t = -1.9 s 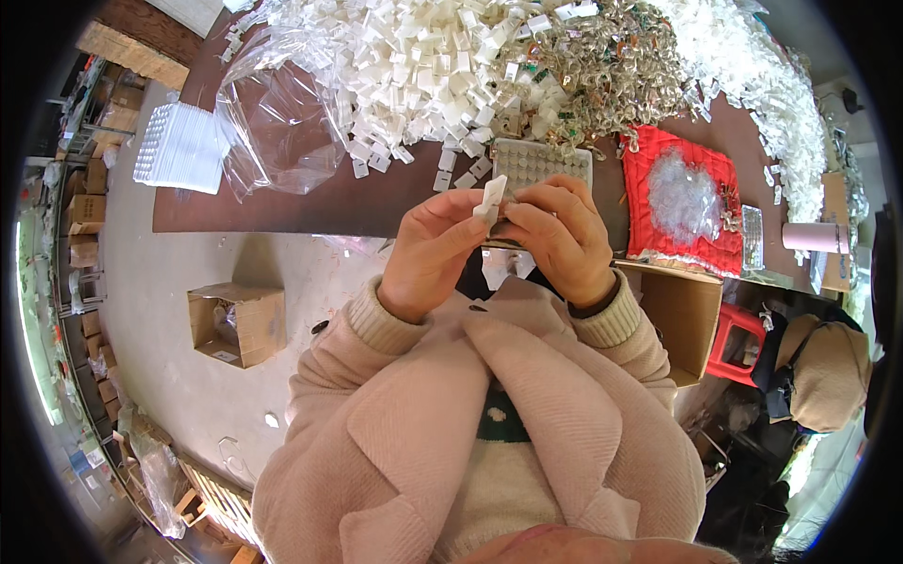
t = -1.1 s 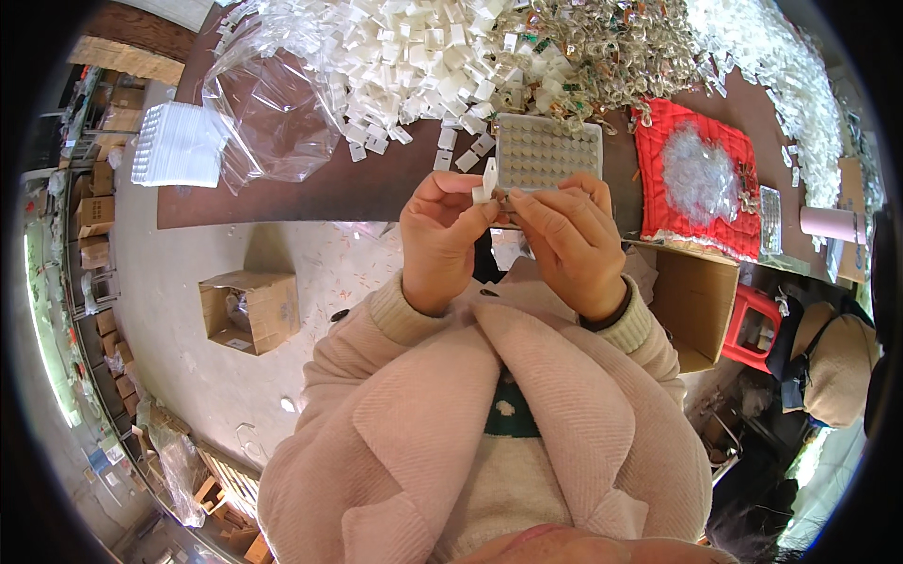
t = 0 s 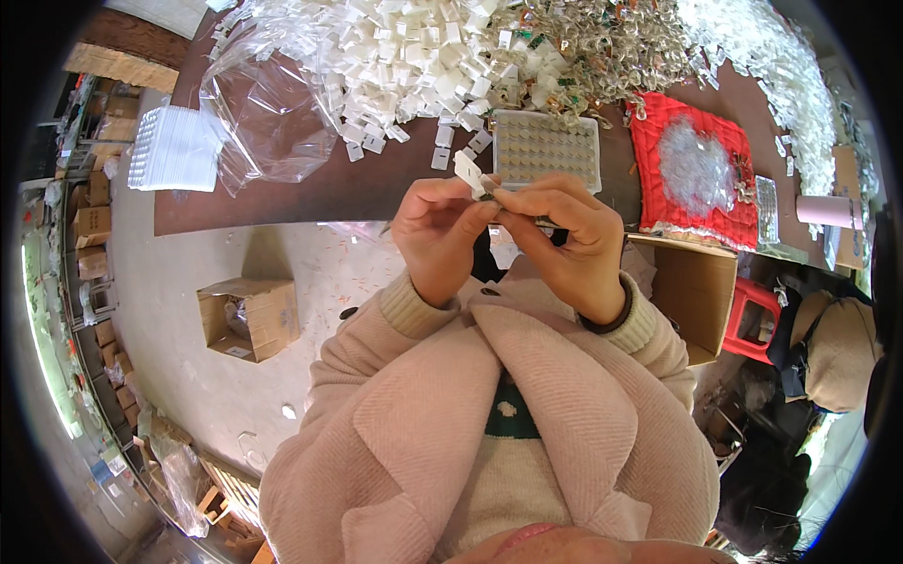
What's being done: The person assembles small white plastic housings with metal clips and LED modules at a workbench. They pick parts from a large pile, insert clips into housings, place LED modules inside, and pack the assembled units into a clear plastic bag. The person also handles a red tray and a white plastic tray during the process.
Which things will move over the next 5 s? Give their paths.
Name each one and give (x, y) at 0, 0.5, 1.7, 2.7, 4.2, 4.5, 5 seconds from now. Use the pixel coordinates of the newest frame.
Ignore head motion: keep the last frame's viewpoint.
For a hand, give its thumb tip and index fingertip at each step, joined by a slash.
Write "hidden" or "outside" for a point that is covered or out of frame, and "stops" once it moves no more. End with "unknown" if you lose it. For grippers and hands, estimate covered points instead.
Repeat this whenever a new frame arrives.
white hinged plastic housing: (474, 178) (480, 180) (533, 186) (536, 189) (526, 189) (536, 203) (520, 206)
LED module with clear clip: (491, 197) (499, 206) (540, 236) (529, 243) (516, 250) (513, 258) (515, 248)
left hand: (484, 210)/(461, 186) (485, 215)/(466, 189) (517, 207)/(523, 186) (521, 208)/(526, 193) (506, 209)/(514, 194) (515, 210)/(523, 200) (503, 193)/(526, 184)
right hand: (508, 218)/(507, 195) (512, 211)/(525, 189) (585, 185)/(585, 169) (556, 222)/(546, 197) (535, 235)/(534, 210) (545, 195)/(541, 176) (534, 224)/(530, 206)

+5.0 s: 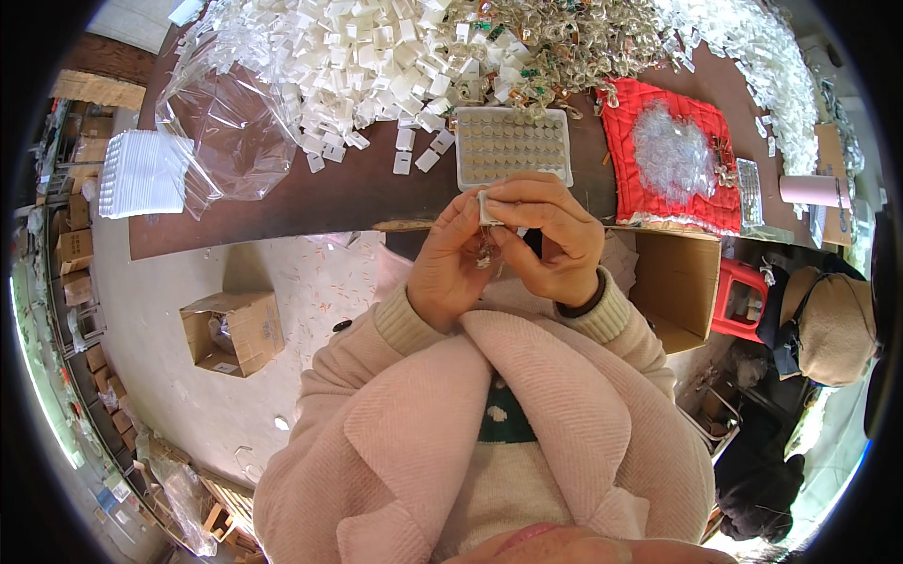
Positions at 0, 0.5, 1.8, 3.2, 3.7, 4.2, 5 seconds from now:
white hinged plastic housing: (485, 209) (505, 212) (525, 232) (539, 227) (536, 216) (523, 218) (407, 228)
LED module with clear clip: (484, 252) (495, 254) (507, 264) (519, 263) (517, 255) (505, 258) (405, 270)
left hand: (467, 196)/(492, 183) (482, 209)/(499, 200) (511, 224)/(521, 211) (525, 221)/(536, 207) (524, 211)/(526, 191) (514, 220)/(514, 198) (391, 226)/(399, 211)
right hand: (501, 226)/(494, 209) (522, 242)/(524, 215) (658, 180)/(664, 173) (669, 168)/(681, 142) (569, 222)/(568, 190) (555, 221)/(556, 197) (442, 211)/(419, 203)

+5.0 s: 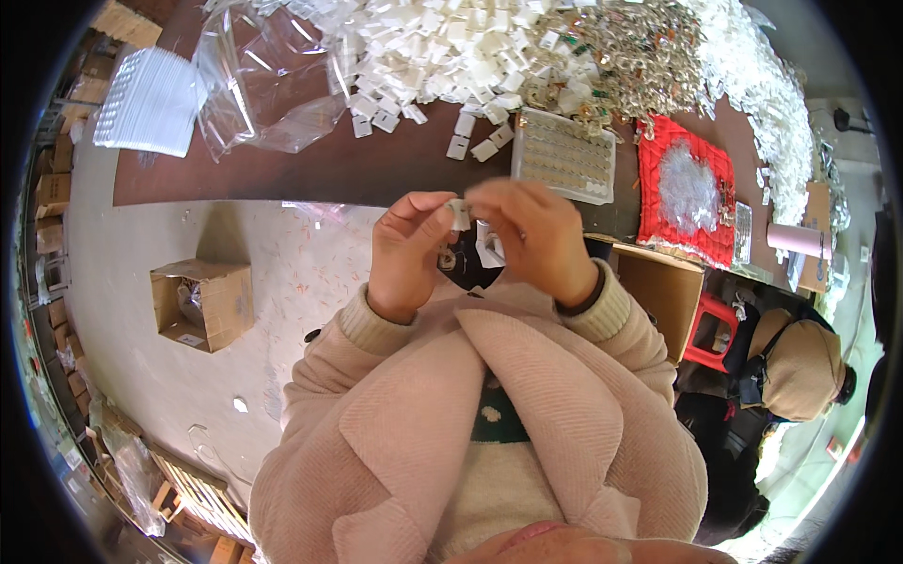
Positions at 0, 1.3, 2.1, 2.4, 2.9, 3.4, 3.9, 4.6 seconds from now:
white hinged plastic housing: (457, 214) hidden hidden hidden hidden (452, 201) (450, 209) (438, 208)
white hinged plastic housing: (492, 142) (482, 177) (463, 180) (456, 171) (473, 166) (481, 184) (475, 189) (453, 186)
LED module with clear clip: (447, 257) (468, 248) hidden hidden hidden hidden hidden hidden
LED module with clear clip: hidden hidden hidden (562, 93) (491, 180) (502, 211) (503, 209) (487, 211)
left hand: (442, 208)/(450, 195) (472, 196)/(483, 182) (461, 194)/(472, 184) (457, 180)/(465, 175) (477, 188)/(467, 171) (483, 210)/(472, 187) (482, 219)/(467, 195) (474, 206)/(450, 191)
right hand: (499, 204)/(484, 191) (510, 204)/(514, 169) (521, 127)/(537, 114) (557, 106)/(562, 88) (509, 201)/(500, 175) (524, 222)/(516, 207) (527, 236)/(516, 218) (514, 232)/(507, 211)

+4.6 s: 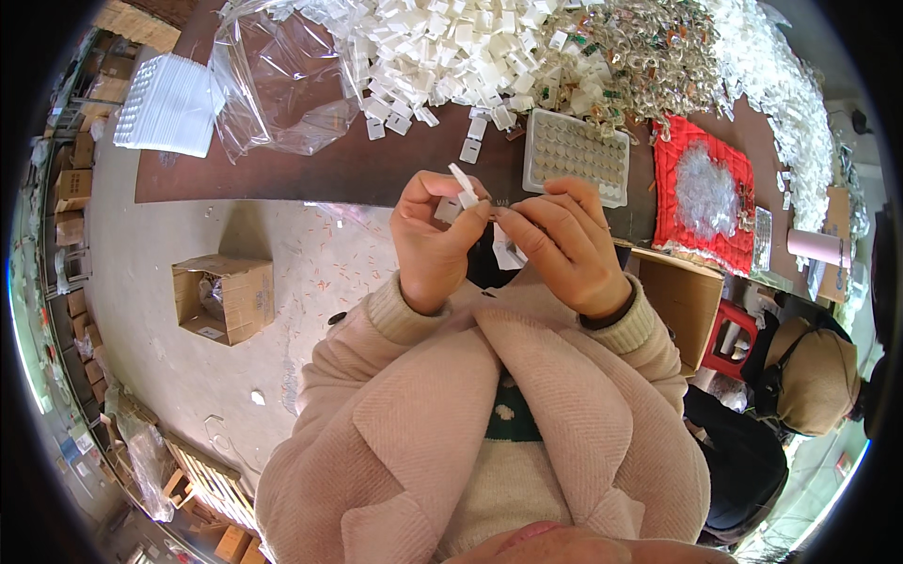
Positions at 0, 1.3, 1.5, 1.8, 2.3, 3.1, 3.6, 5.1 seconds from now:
white hinged plastic housing: (447, 210) (441, 225) (444, 224) (448, 222) (439, 223) (444, 222) (437, 227) hidden
white hinged plastic housing: (464, 188) (468, 196) (465, 184) (467, 185) (459, 186) (462, 188) (454, 192) (531, 189)
LED module with clear clip: (495, 213) (495, 218) (531, 233) (531, 219) (530, 219) (525, 212) (524, 214) (543, 242)
left hand: (483, 208)/(459, 193) (482, 227)/(456, 205) (475, 221)/(453, 203) (473, 214)/(451, 200) (461, 213)/(442, 202) (462, 212)/(443, 200) (455, 216)/(437, 209) (512, 205)/(514, 190)
right hand: (523, 235)/(514, 214) (505, 232)/(502, 215) (500, 228)/(499, 208) (500, 222)/(509, 208) (496, 221)/(526, 213) (496, 221)/(521, 195) (494, 220)/(522, 191) (581, 200)/(587, 187)

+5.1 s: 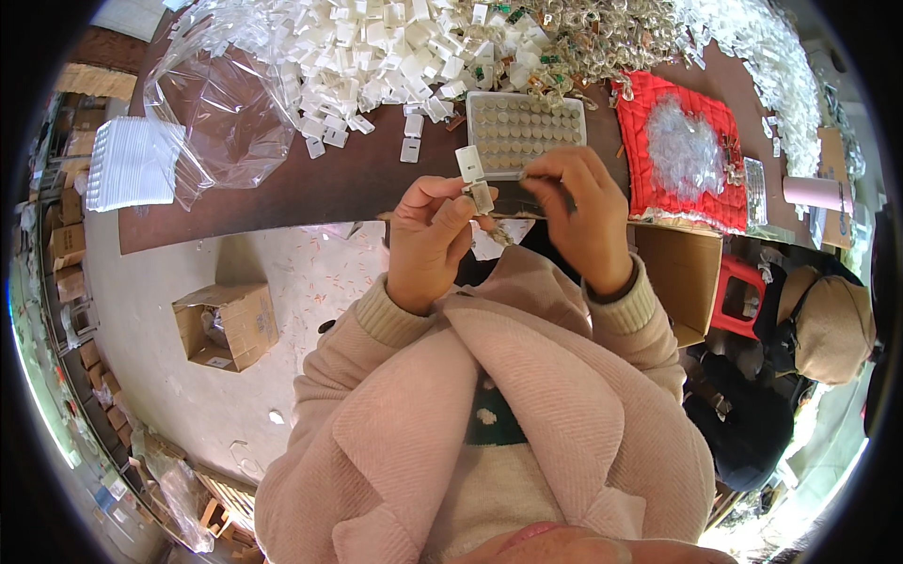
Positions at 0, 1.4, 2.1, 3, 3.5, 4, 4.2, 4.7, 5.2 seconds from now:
white hinged plastic housing: (476, 179) (472, 187) (465, 187) (458, 211) (437, 214) (367, 227) (374, 237) (411, 254) (449, 254)
LED module with clear clip: (498, 234) (489, 242) (477, 253) (470, 258) (456, 262) (391, 266) (397, 274) (421, 293) (448, 290)
left hand: (458, 200)/(457, 184) (457, 202)/(459, 191) (449, 208)/(454, 197) (430, 210)/(446, 201) (419, 208)/(432, 216) (347, 233)/(357, 216) (348, 243)/(361, 224) (388, 258)/(398, 237) (436, 258)/(431, 236)
right hand: (534, 182)/(537, 166) (540, 168)/(536, 154) (483, 224)/(478, 202) (467, 224)/(460, 206) (453, 232)/(443, 217) (461, 257)/(457, 245) (451, 251)/(451, 236) (468, 254)/(458, 245) (473, 260)/(466, 250)

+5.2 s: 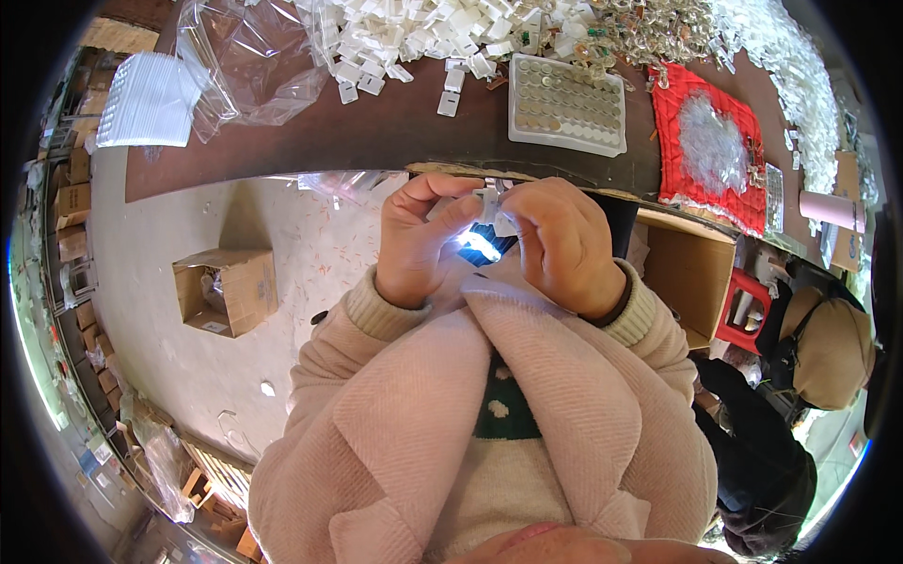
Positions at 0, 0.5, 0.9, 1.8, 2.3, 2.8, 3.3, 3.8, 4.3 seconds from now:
white hinged plastic housing: (485, 206) (467, 199) (389, 177) (370, 185) (408, 197) (420, 206) (409, 208) (401, 198) (422, 206)
white hinged plastic housing: (451, 92) (451, 92) (446, 100) (433, 118) (423, 169) (446, 167) (427, 164) stops
LED module with clear clip: (478, 245) (466, 237) (406, 211) (407, 199) (428, 222) (443, 226) (434, 225) (436, 220) (449, 216)
left hand: (469, 210)/(466, 188) (453, 203)/(449, 183) (361, 162)/(393, 153) (397, 169)/(392, 154) (403, 159)/(427, 157) (425, 173)/(434, 167) (409, 174)/(423, 163) (424, 176)/(430, 158) (415, 175)/(434, 162)
right hand: (509, 215)/(507, 199) (493, 194)/(487, 187) (445, 129)/(428, 92) (440, 133)/(433, 103) (446, 180)/(416, 132) (508, 103)/(507, 97) (483, 94)/(481, 93) (439, 156)/(430, 130) (504, 85)/(503, 83)

